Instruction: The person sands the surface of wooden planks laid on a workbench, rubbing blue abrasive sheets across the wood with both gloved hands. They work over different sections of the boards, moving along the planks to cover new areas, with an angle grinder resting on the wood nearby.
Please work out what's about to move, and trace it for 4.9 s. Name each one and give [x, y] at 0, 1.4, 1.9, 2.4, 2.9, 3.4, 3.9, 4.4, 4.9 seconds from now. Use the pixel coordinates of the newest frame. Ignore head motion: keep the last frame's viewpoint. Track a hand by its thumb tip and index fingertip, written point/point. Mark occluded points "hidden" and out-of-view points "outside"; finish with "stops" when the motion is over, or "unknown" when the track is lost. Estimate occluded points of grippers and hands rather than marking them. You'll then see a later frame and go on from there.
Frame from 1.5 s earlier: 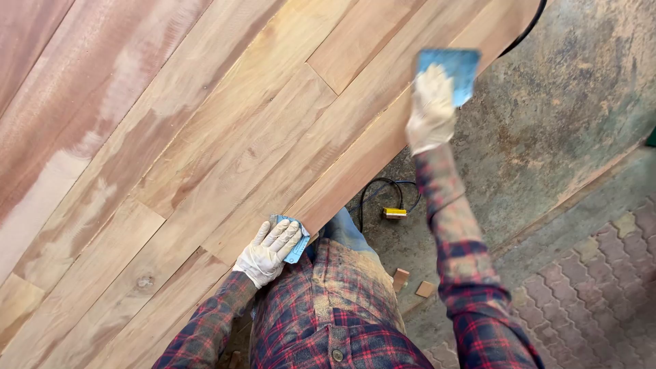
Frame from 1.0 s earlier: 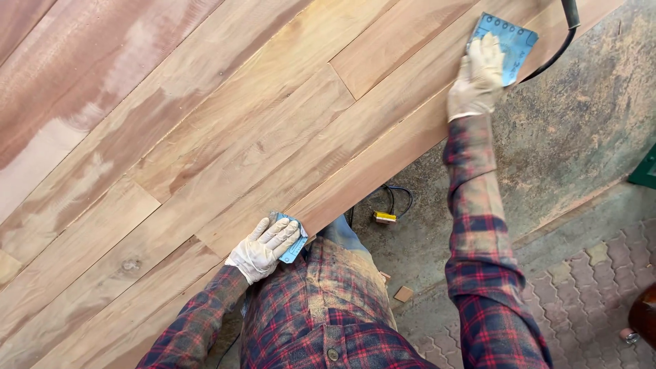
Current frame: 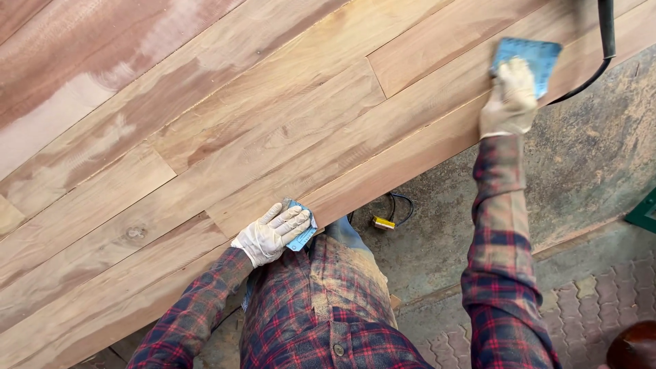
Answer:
large blue sandpaper sheet: [526, 66] [329, 197] [330, 205] [326, 199] [350, 191] [386, 160] [409, 139] stops
small folded blue sandpaper: [298, 225] [205, 271] [217, 261] [217, 261] [214, 260] [307, 217] [263, 247] [311, 214] [373, 177]
left hand: [286, 237]/[308, 220] [202, 284]/[207, 264] [209, 276]/[224, 256] [212, 275]/[223, 256] [210, 275]/[222, 254] [296, 229]/[316, 211] [254, 258]/[271, 242] [294, 230]/[317, 208] [357, 190]/[379, 171]
right hand: [499, 76]/[503, 66] [316, 206]/[313, 200] [318, 218]/[315, 213] [317, 217]/[313, 215] [329, 203]/[325, 201] [366, 175]/[368, 166] [386, 157]/[391, 144] stops

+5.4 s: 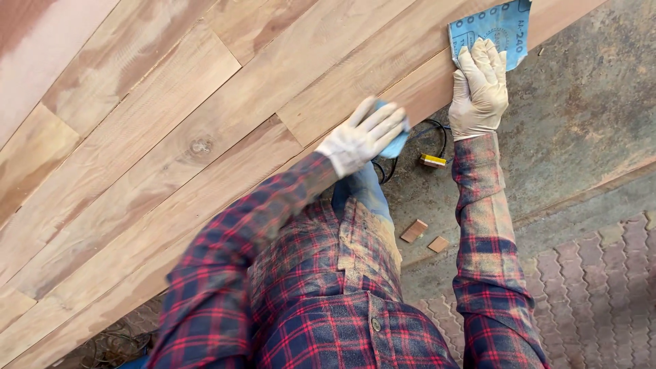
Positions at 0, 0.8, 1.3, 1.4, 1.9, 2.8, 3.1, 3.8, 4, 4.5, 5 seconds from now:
large blue sandpaper sheet: [490, 35] [510, 23] [465, 85] [597, 15] outside [497, 19] outside [541, 40] outside outside outside
small folded blue sandpaper: [390, 129] [283, 191] [297, 185] [362, 152] [414, 111] [398, 130] [415, 129] [455, 105] [443, 116] stops
left hand: [377, 143]/[403, 119] [273, 208]/[292, 186] [290, 195]/[308, 177] [343, 165]/[370, 143] [398, 128]/[427, 105] [383, 143]/[409, 122] [401, 140]/[426, 120] [445, 120]/[468, 95] [430, 131]/[454, 107] [435, 126]/[457, 103] [429, 132]/[455, 107]
right hand: [456, 69]/[462, 50] [469, 62]/[468, 46] [451, 107]/[449, 97] [563, 40]/[574, 21] [530, 24]/[535, 10] [464, 61]/[470, 42] [542, 35]/[550, 16] [527, 84]/[520, 66] [608, 19]/[615, 1] [613, 17]/[620, 2] [623, 12]/outside

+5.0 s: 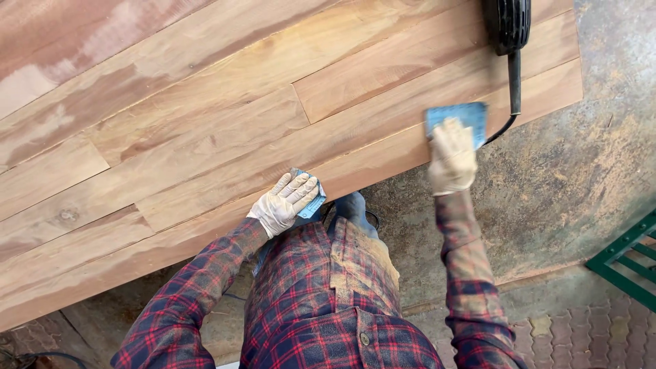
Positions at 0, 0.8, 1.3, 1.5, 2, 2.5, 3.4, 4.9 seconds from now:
large blue sandpaper sheet: [456, 124] [320, 143] [450, 109] [354, 133] [413, 73] [413, 50] [267, 143] [417, 121]
small folded blue sandpaper: [309, 194] [305, 194] [346, 141] [236, 197] [211, 215] [207, 213] [206, 212] [336, 179]
left hand: [296, 207]/[317, 190] [299, 205]/[314, 185] [335, 154]/[351, 133] [226, 208]/[240, 187] [207, 230]/[213, 207] [203, 229]/[209, 205] [205, 226]/[210, 203] [328, 190]/[346, 173]
right hand: [426, 141]/[426, 130] [324, 164]/[307, 153] [425, 122]/[427, 106] [333, 155]/[329, 142] [389, 78]/[392, 65] [392, 65]/[390, 49] [281, 170]/[261, 160] [400, 138]/[402, 130]

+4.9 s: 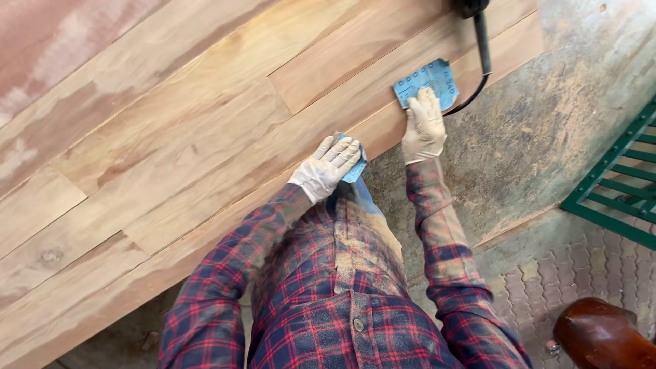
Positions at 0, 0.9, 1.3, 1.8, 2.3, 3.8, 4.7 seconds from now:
large blue sandpaper sheet: [426, 87] [321, 136] [241, 219] [127, 254] [108, 264] [454, 92] [553, 32]
small folded blue sandpaper: [351, 158] [295, 205] [271, 225] hidden hidden [356, 120] [362, 121]
teal angle grinder with sanding disc: [470, 6] outside outside [278, 85] [167, 152] stops
left hand: [343, 170]/[360, 150] [319, 148]/[316, 137] [244, 229]/[240, 219] [125, 269]/[133, 253] [103, 280]/[108, 257] [344, 135]/[364, 107] [355, 140]/[373, 109]
right hand: [411, 107]/[412, 98] [441, 18]/outside outside [289, 131]/[294, 121] [167, 211]/[187, 169] [435, 119]/[436, 93] [529, 48]/[554, 17]

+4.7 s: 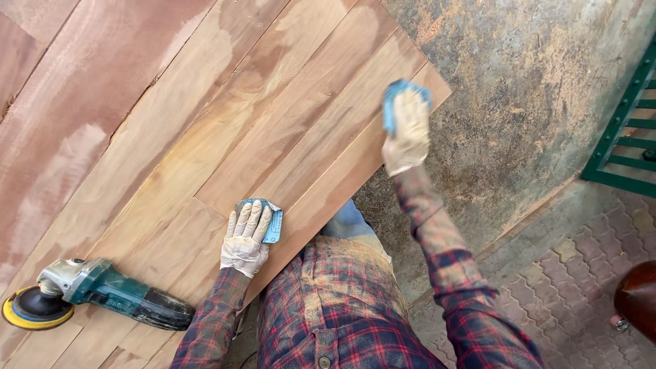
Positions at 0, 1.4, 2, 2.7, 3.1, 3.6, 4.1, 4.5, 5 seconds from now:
large blue sandpaper sheet: [406, 105] [390, 107] [334, 173] [265, 125] [281, 140] [275, 159] [256, 133] [214, 90] [219, 69]
small folded blue sandpaper: [262, 220] [262, 214] [287, 232] [286, 218] [301, 227] [304, 231] [304, 234] [303, 171] [280, 114]
left hand: [264, 237]/[268, 209] [262, 229]/[266, 201] [296, 244]/[284, 219] [304, 225]/[280, 207] [319, 219]/[288, 222] [320, 218]/[291, 226] [316, 222]/[291, 229] [321, 168]/[289, 166] [299, 119]/[270, 103]
right hand: [394, 120]/[400, 95] [380, 126]/[386, 98] [348, 186]/[319, 174] [290, 124]/[258, 133] [296, 117]/[280, 148] [285, 148]/[266, 163] [265, 113]/[241, 138] [240, 92]/[219, 113] [247, 76]/[222, 94]

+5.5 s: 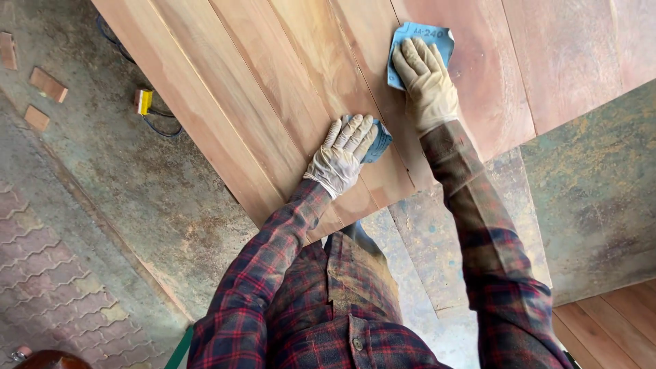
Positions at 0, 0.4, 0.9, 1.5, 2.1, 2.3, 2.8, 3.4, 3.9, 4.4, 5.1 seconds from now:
large blue sandpaper sheet: [420, 54] [398, 18] outside [430, 89] [370, 102] [352, 73] [331, 86] [295, 60] [335, 136] [359, 164] [365, 159]
small folded blue sandpaper: [371, 139] [370, 135] [371, 136] [373, 136] [333, 175] [335, 172] [301, 172] [293, 178] [280, 161] outside [294, 33]
left hand: [362, 155]/[373, 125] [363, 153]/[373, 122] [363, 154]/[374, 121] [365, 154]/[376, 123] [327, 191]/[335, 163] [328, 189]/[337, 161] [296, 189]/[303, 162] [291, 196]/[293, 166] [277, 179]/[279, 150] outside [293, 55]/[292, 15]
right hand: [414, 74]/[397, 48] [389, 41]/[372, 11] outside [407, 111]/[404, 81] [360, 117]/[348, 98] [345, 96]/[330, 70] [327, 109]/[311, 89] [289, 83]/[273, 60] [333, 157]/[316, 131] [358, 185]/[340, 159] [364, 184]/[347, 153]

